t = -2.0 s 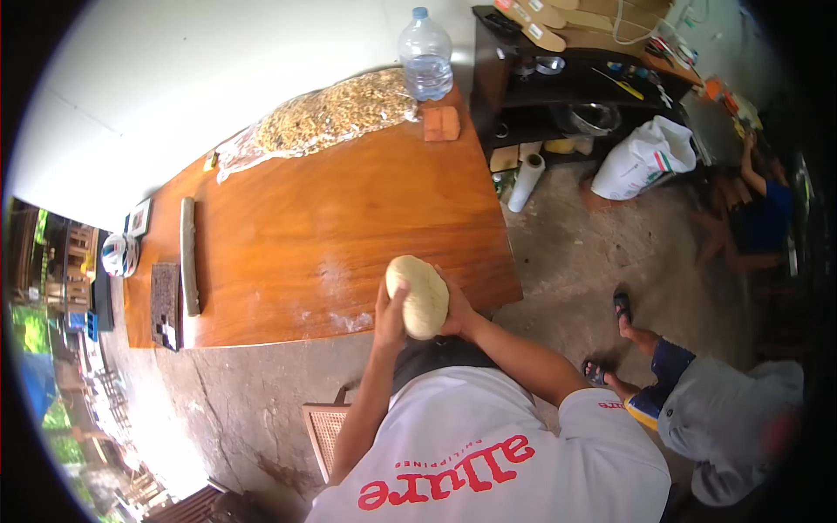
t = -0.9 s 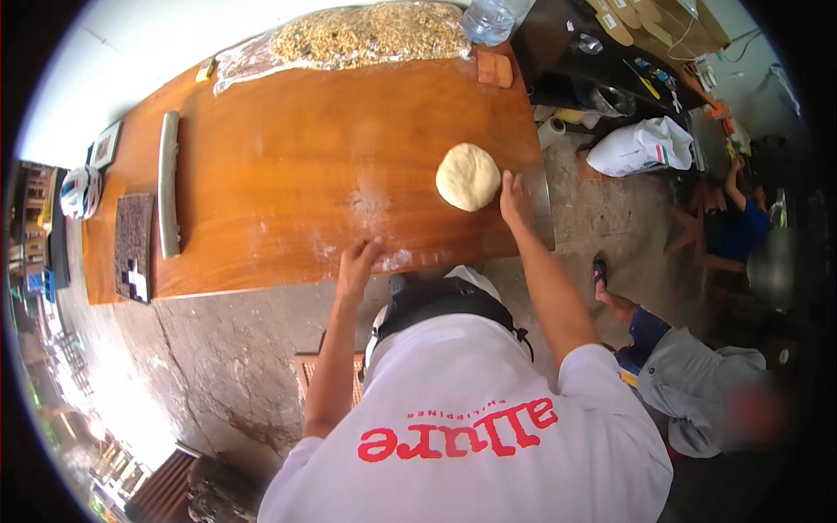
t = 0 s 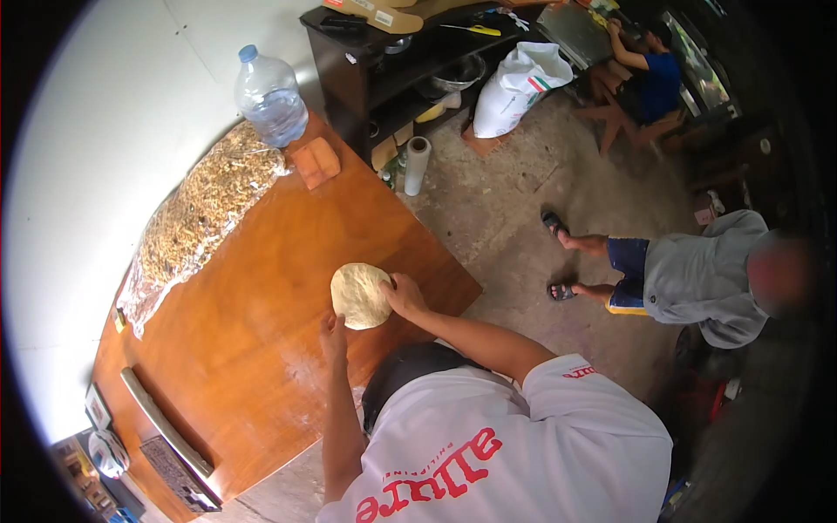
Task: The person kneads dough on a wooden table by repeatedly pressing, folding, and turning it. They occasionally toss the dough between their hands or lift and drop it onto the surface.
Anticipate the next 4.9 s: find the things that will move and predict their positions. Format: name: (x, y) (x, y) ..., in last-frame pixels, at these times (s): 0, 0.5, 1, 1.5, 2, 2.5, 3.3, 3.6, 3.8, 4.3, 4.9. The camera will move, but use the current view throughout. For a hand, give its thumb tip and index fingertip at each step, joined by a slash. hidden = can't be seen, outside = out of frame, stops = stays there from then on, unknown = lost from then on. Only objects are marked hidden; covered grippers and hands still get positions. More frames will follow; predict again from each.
pale ball of dough: (361, 295) (346, 310) (301, 361) (394, 371) (494, 328) (349, 320) (341, 286) (340, 281) (345, 282) (322, 327) (309, 290)
left hand: (343, 313)/(331, 309) (313, 331)/(334, 310) (268, 386)/(282, 351) (351, 384)/(320, 363) (339, 417)/(335, 409) (357, 391)/(350, 381) (353, 315)/(362, 318) (352, 291)/(366, 296) (358, 283)/(364, 287) (316, 324)/(296, 321) (330, 277)/(298, 262)
right hand: (381, 281)/(392, 273) (334, 353)/(337, 337) (337, 378)/(326, 363) (410, 354)/(369, 354) (498, 399)/(524, 317) (426, 330)/(426, 318) (330, 256)/(336, 278) (329, 239)/(335, 248) (351, 257)/(356, 244) (374, 330)/(378, 328) (312, 272)/(307, 247)

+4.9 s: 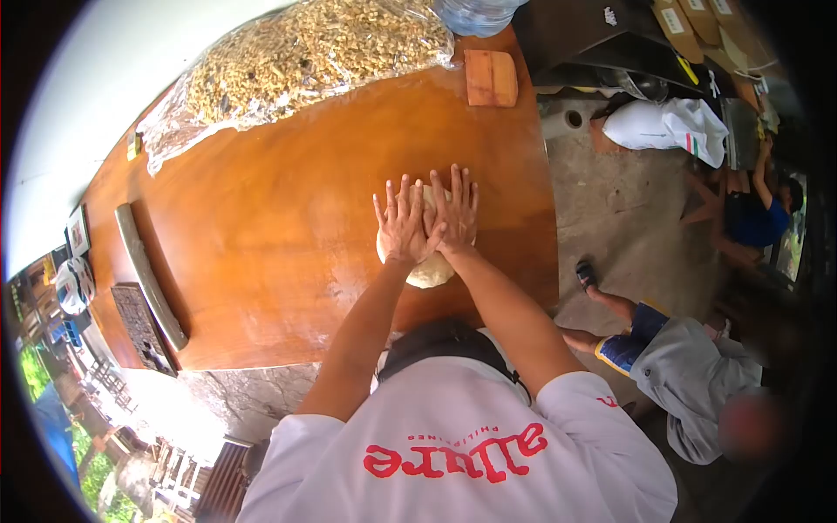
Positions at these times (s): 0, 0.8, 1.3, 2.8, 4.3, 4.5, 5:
pale ball of dough: (426, 238) (427, 295) (433, 256) (437, 276) (455, 242) (449, 264) (444, 309)
left hand: (446, 225)/(415, 183) (420, 277)/(422, 262) (425, 247)/(421, 216) (395, 284)/(401, 281) (438, 225)/(419, 201) (438, 278)/(416, 265) (434, 256)/(439, 245)
right hand: (425, 204)/(435, 172) (442, 286)/(445, 261) (425, 240)/(431, 213) (454, 244)/(458, 232) (464, 181)/(454, 168) (474, 202)/(477, 182) (471, 269)/(473, 269)

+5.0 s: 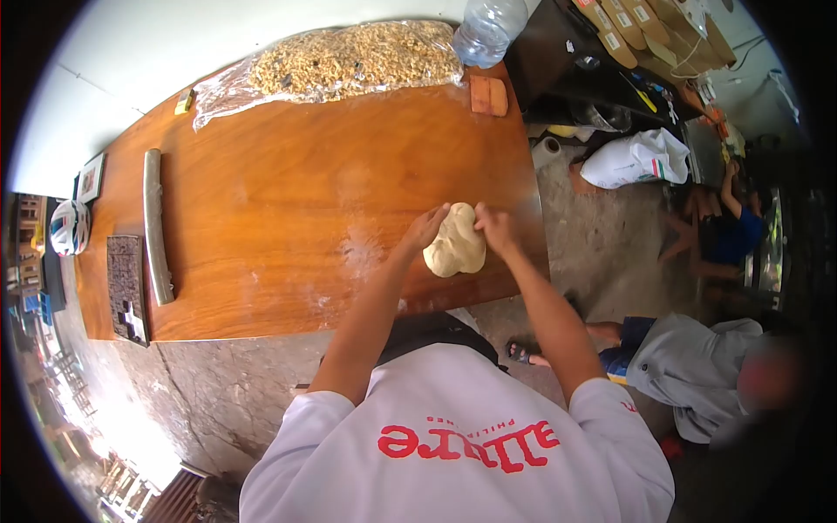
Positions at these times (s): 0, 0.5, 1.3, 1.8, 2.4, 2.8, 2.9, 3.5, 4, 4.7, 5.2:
pale ball of dough: (455, 241) (458, 247) (472, 216) (453, 244) (451, 239) (449, 192) (450, 194) (440, 233) (437, 239) (445, 244) (448, 233)
left hand: (445, 204)/(447, 209) (474, 257)/(471, 227) (461, 215)/(444, 209) (452, 195)/(446, 193) (442, 221)/(440, 200) (432, 151)/(420, 138) (436, 154)/(422, 141) (420, 232)/(406, 242) (373, 273)/(378, 277) (445, 244)/(438, 220) (466, 261)/(445, 214)
right hand: (477, 214)/(477, 222) (453, 260)/(461, 237) (498, 164)/(495, 158) (451, 246)/(452, 223) (441, 233)/(444, 213) (445, 160)/(455, 141) (446, 154)/(453, 145) (454, 213)/(456, 194) (431, 218)/(432, 215) (451, 217)/(448, 206) (599, 287)/(595, 286)

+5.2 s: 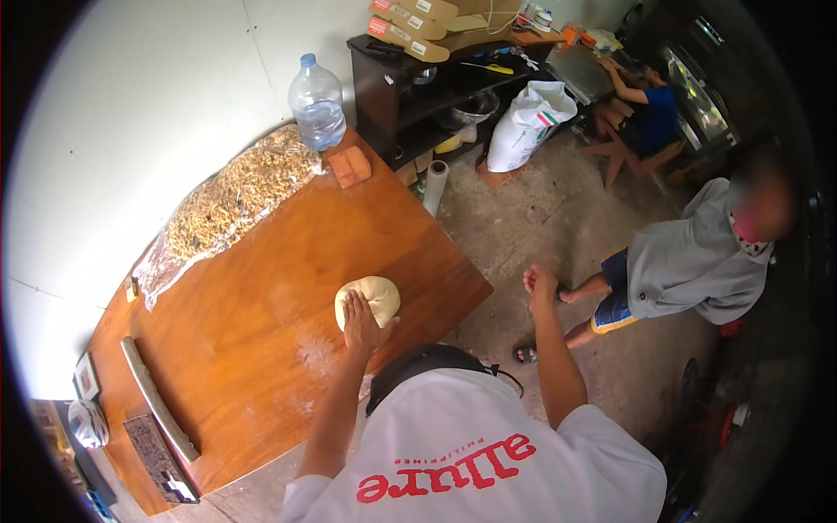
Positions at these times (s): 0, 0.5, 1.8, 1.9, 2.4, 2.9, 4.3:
pale ball of dough: (368, 303) (367, 303) (372, 302) (369, 303) (355, 307) (351, 318) (350, 296)
left hand: (395, 316)/(357, 290) (389, 296)/(348, 270) (366, 287)/(347, 269) (363, 308)/(342, 290) (353, 336)/(357, 326) (326, 383)/(337, 372) (325, 286)/(354, 297)
right hand: (533, 264)/(529, 266) (533, 214)/(535, 207) (401, 287)/(397, 290) (400, 286)/(395, 286) (371, 321)/(364, 312) (343, 296)/(338, 284) (336, 283)/(345, 286)

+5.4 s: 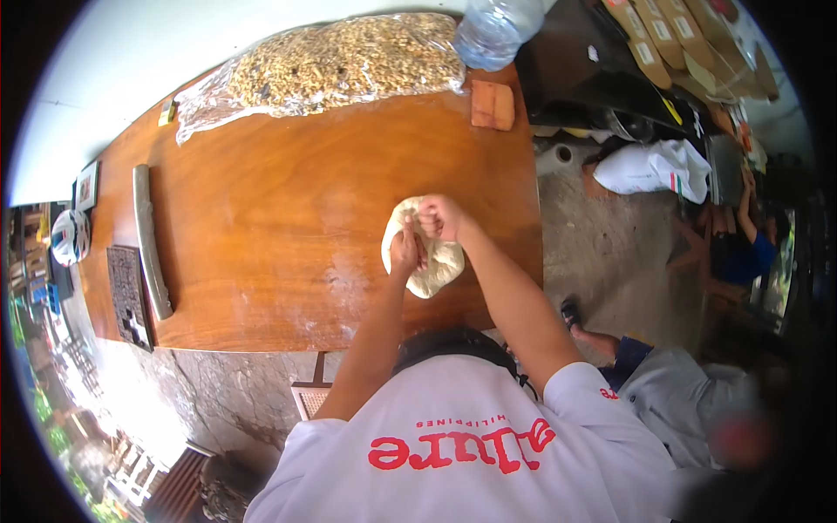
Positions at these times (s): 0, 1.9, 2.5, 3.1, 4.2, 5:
pale ball of dough: (422, 246) (429, 247) (426, 263) (423, 264) (437, 252) (441, 247)
left hand: (407, 215)/(419, 250) (422, 211)/(414, 202) (430, 249)/(427, 221) (423, 262)/(423, 242) (438, 249)/(418, 240) (393, 279)/(379, 271)
right hand: (422, 202)/(435, 212) (441, 283)/(434, 287) (439, 247)/(432, 220) (425, 261)/(430, 240) (458, 230)/(473, 219) (478, 246)/(490, 225)

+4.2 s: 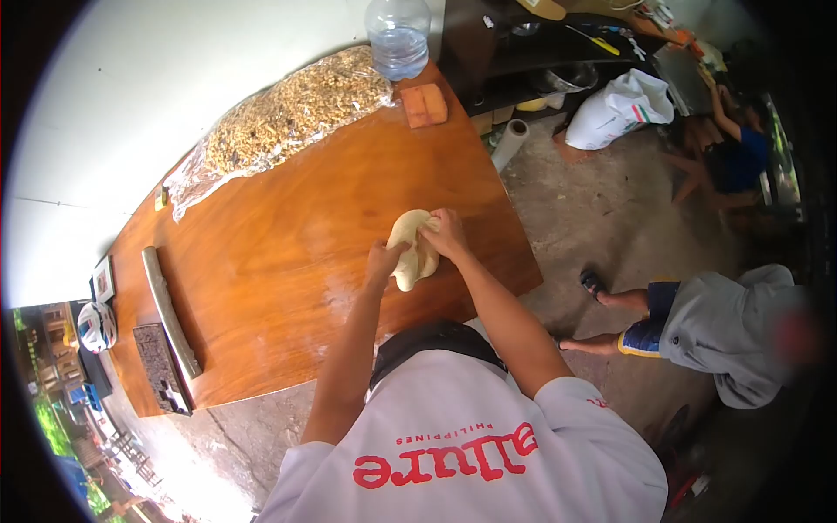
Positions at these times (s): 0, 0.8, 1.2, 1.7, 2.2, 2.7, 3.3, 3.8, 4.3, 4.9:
left hand: (409, 242)/(393, 242) (380, 284)/(368, 283) (398, 210)/(389, 200) (385, 198)/(389, 197) (405, 241)/(401, 230) (375, 212)/(386, 237) (392, 203)/(408, 235) (392, 210)/(403, 231) (404, 254)/(404, 264) (409, 214)/(420, 247)
right hand: (425, 222)/(436, 208) (447, 230)/(452, 208) (420, 227)/(410, 207) (408, 191)/(409, 193) (420, 264)/(412, 237) (402, 219)/(405, 233) (403, 215)/(406, 234) (398, 207)/(402, 220) (429, 248)/(432, 246) (427, 212)/(434, 218)

